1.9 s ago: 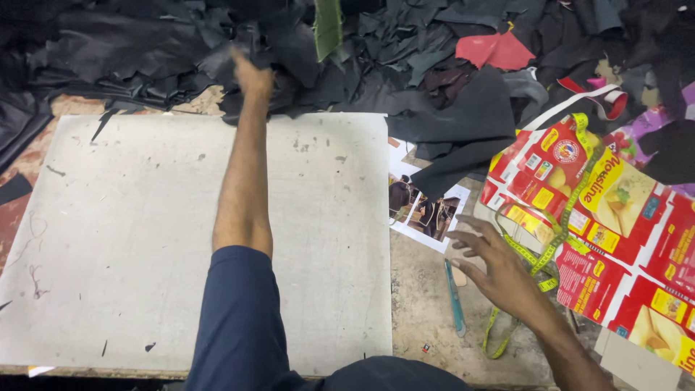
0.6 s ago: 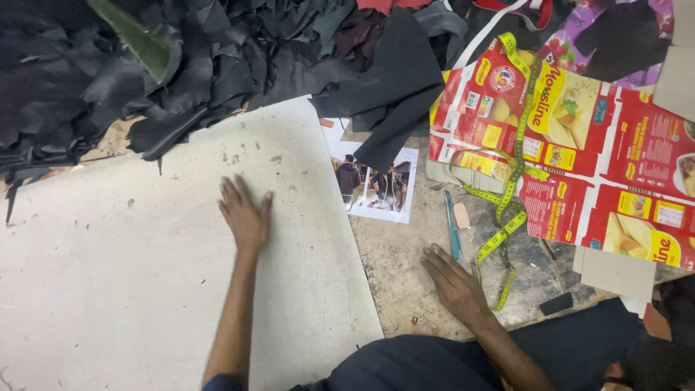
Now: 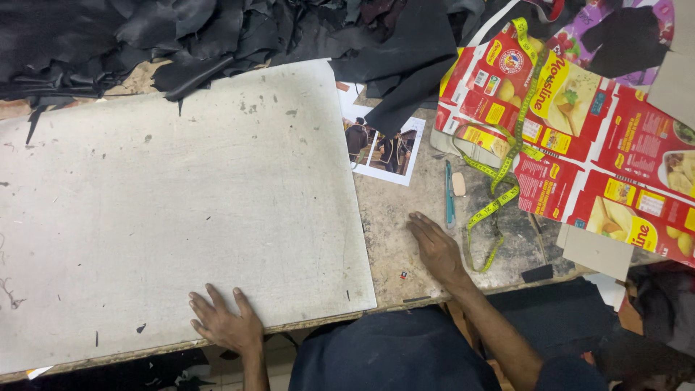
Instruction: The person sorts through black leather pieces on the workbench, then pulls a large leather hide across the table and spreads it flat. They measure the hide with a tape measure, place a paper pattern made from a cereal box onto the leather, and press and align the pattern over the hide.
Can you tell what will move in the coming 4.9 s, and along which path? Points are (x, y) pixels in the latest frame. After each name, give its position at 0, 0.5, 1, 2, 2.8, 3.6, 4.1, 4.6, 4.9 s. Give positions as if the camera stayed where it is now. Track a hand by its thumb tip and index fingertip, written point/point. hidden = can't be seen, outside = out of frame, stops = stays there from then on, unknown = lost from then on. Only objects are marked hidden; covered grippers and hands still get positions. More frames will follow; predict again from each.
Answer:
dark grey leather offcut: (404, 60) (404, 60) (404, 60) (404, 60) (404, 60) (409, 51) (403, 43) stops
left hand: (236, 289)/(206, 286) (234, 294)/(213, 286) (234, 294)/(213, 285) (227, 301)/(207, 298) unknown
right hand: (421, 236)/(410, 224) (419, 246)/(410, 232) (419, 247)/(410, 233) (410, 211)/(410, 193) (416, 185)/(428, 166) (414, 173)/(426, 161) (417, 182)/(428, 170) stops

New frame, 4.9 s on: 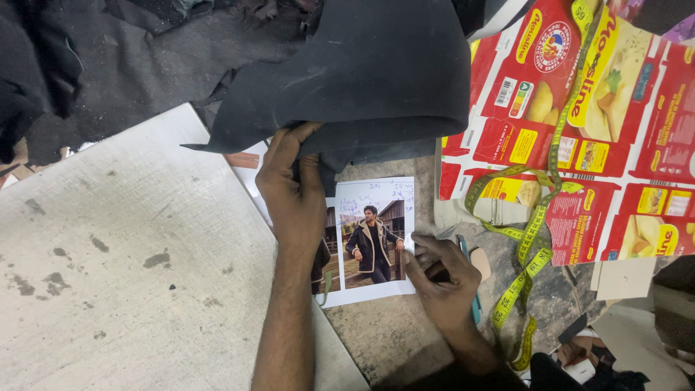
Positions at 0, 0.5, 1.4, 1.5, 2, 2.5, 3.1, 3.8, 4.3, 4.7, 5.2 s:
dark grey leather offcut: (358, 85) (360, 84) (360, 84) (360, 84) (361, 82) (361, 84) (361, 85) (360, 86) (360, 81) (353, 66) (367, 84)
left hand: (312, 147)/(319, 123) (310, 145)/(316, 121) (312, 141)/(318, 121) (312, 141)/(318, 120) (310, 141)/(317, 120) (307, 144)/(315, 123) (303, 146)/(312, 123) (306, 142)/(312, 121) (303, 142)/(311, 120) (294, 137)/(299, 111) (313, 150)/(297, 108)
right hand: (407, 257)/(417, 235) (405, 256)/(416, 235) (405, 257)/(415, 237) (405, 256)/(414, 237) (405, 256)/(413, 237) (405, 257)/(413, 241) (405, 259)/(410, 243) (404, 259)/(410, 242) (403, 256)/(407, 239) (401, 249)/(404, 236) (414, 316)/(413, 294)

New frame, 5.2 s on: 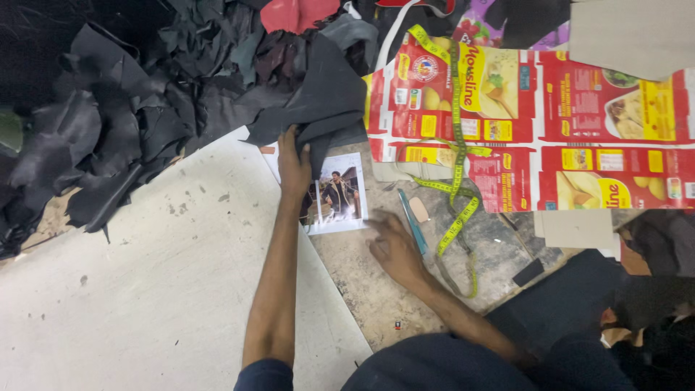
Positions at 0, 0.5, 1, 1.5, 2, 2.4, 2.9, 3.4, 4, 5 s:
red and yellow Mousline box pattern: (527, 130) (527, 130) (527, 130) (520, 121) (550, 105) outside outside outside outside outside
yellow tape measure: (457, 179) (457, 179) (457, 179) (457, 179) (457, 179) (457, 179) (457, 179) (457, 179) (470, 148) (469, 16)
taped cardboard sleeve pattern: hidden hidden hidden hidden hidden (523, 120) (523, 120) (523, 120) (542, 121) outside
left hand: (305, 146)/(293, 124) (348, 306)/(343, 286) (380, 325)/(379, 307) (417, 328)/(420, 304) (377, 353)/(383, 332) (365, 376)/(373, 361) (399, 364)/(410, 357) (450, 306)/(455, 285) (456, 144)/(472, 132) (311, 220)/(307, 193)
right hand: (371, 244)/(366, 224) (438, 300)/(430, 295) (513, 236)/(536, 213) (651, 175)/(651, 179) (669, 125)/(690, 118) outside outside outside (625, 156)/(626, 152) outside

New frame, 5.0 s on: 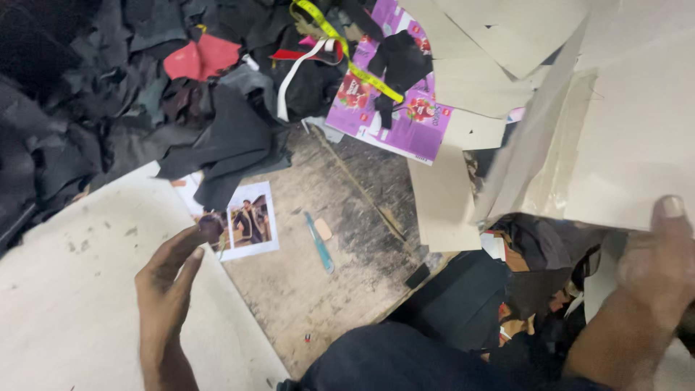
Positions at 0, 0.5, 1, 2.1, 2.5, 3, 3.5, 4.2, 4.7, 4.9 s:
dark grey leather offcut: (228, 147) (228, 147) (228, 147) (228, 147) (188, 168) outside outside outside hidden hidden
taped cardboard sleeve pattern: (592, 141) (299, 180) (171, 262) (177, 292) (177, 294) (181, 301) (187, 195) (317, 75) (290, 112) (271, 121)
left hand: (203, 249)/(200, 226) outside/(222, 379) outside (194, 365)/(203, 352) (197, 368)/(205, 356) (198, 377)/(199, 375) (214, 376)/(210, 368) (222, 374)/(221, 362) outside/(198, 386) outside
right hand: (652, 193)/(651, 168) (375, 199)/(385, 153) (210, 311)/(209, 297) (242, 226)/(215, 213) (217, 194)/(198, 172) (197, 258)/(199, 236) (234, 182)/(234, 168) (289, 140)/(296, 122) (218, 189)/(214, 196) (201, 235)/(197, 234)

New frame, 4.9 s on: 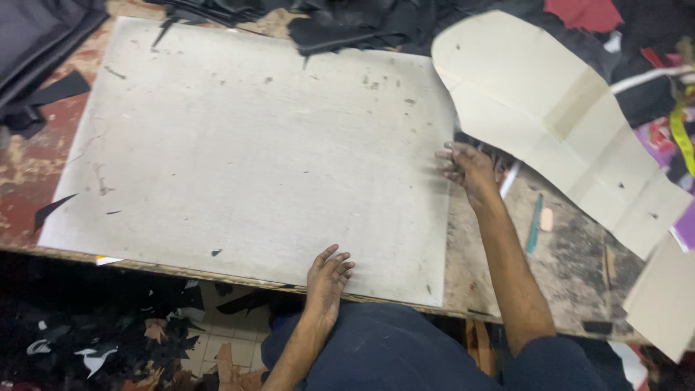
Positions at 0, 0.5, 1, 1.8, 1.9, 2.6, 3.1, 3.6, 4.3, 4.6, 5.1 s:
large black leather hide: (43, 49) (43, 49) outside (55, 88) (142, 137) (308, 292) (330, 197) (318, 200) (298, 200) (284, 216) (285, 354)
left hand: (340, 256)/(338, 245) (165, 216)/(163, 203) outside (72, 104)/(68, 107) (132, 189)/(120, 189) (134, 262)/(153, 254) (155, 100)/(162, 81) (150, 221)/(122, 200) (228, 293)/(240, 282) (107, 273)/(117, 248) outside
right hand: (457, 149)/(446, 146) (258, 198)/(254, 192) (243, 203)/(242, 195) (216, 201)/(221, 171) (202, 194)/(198, 160) (323, 335)/(308, 320) (437, 165)/(436, 152) (413, 297)/(436, 288) (387, 257)/(382, 252) (291, 308)/(277, 296) (476, 377)/(453, 316)

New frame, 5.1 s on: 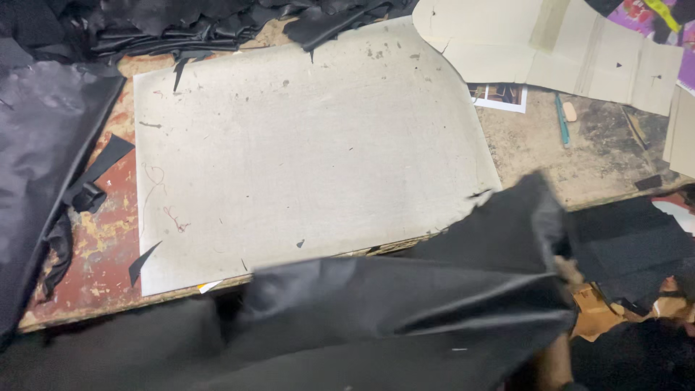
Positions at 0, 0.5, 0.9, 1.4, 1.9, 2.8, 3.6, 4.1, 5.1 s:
large black leather hide: (391, 315) (326, 68) (294, 153) (298, 190) (301, 209) (300, 217) (319, 226) (322, 231) (312, 216)
left hand: (47, 257)/(33, 256) outside (21, 185)/(4, 180) (123, 276)/(98, 283) (122, 323)/(108, 328) (256, 328)/(280, 307) (280, 359)/(273, 354) (286, 351)/(283, 343) (202, 251)/(174, 244)
right hand: (586, 239)/(540, 204) outside (546, 209)/(594, 167) (471, 277)/(487, 245) (478, 297)/(487, 267) (479, 331)/(497, 293) (492, 314)/(502, 283) (492, 315)/(506, 284) (394, 278)/(394, 240)

